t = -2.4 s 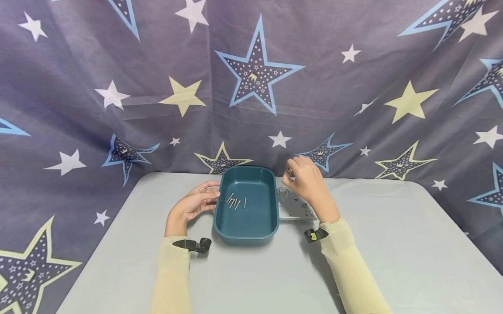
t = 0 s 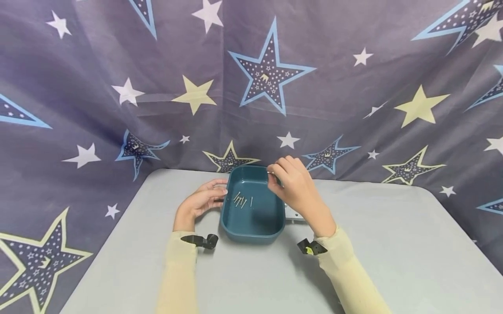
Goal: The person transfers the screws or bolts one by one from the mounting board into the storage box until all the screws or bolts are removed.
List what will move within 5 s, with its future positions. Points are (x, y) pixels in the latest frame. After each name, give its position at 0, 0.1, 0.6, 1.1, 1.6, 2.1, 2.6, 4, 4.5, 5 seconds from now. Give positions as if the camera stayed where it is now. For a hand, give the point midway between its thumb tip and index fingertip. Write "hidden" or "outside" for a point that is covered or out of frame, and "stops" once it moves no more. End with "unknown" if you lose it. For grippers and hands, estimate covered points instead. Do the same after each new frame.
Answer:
silver bolt with a large head: (269, 172) (268, 171) (258, 164) (256, 176) (257, 187) (257, 196) (257, 200) (259, 201) (258, 202) hidden
right hand: (265, 172) (263, 171) (254, 161) (254, 173) (252, 182) (253, 187) (251, 194) stops

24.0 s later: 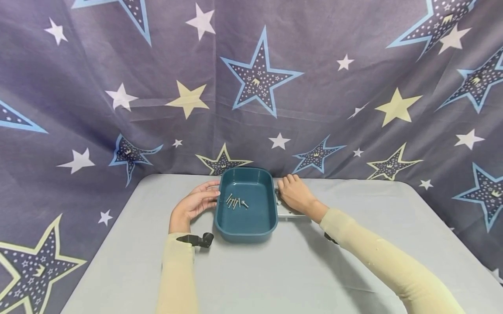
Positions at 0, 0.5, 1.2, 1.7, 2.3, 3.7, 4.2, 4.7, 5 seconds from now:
slim silver screw: hidden hidden hidden hidden (280, 190) (281, 188) (270, 183) (260, 179) (255, 175)
right hand: (276, 187) (276, 187) (275, 188) (276, 190) (279, 189) (282, 186) (271, 182) (260, 176) (255, 174)

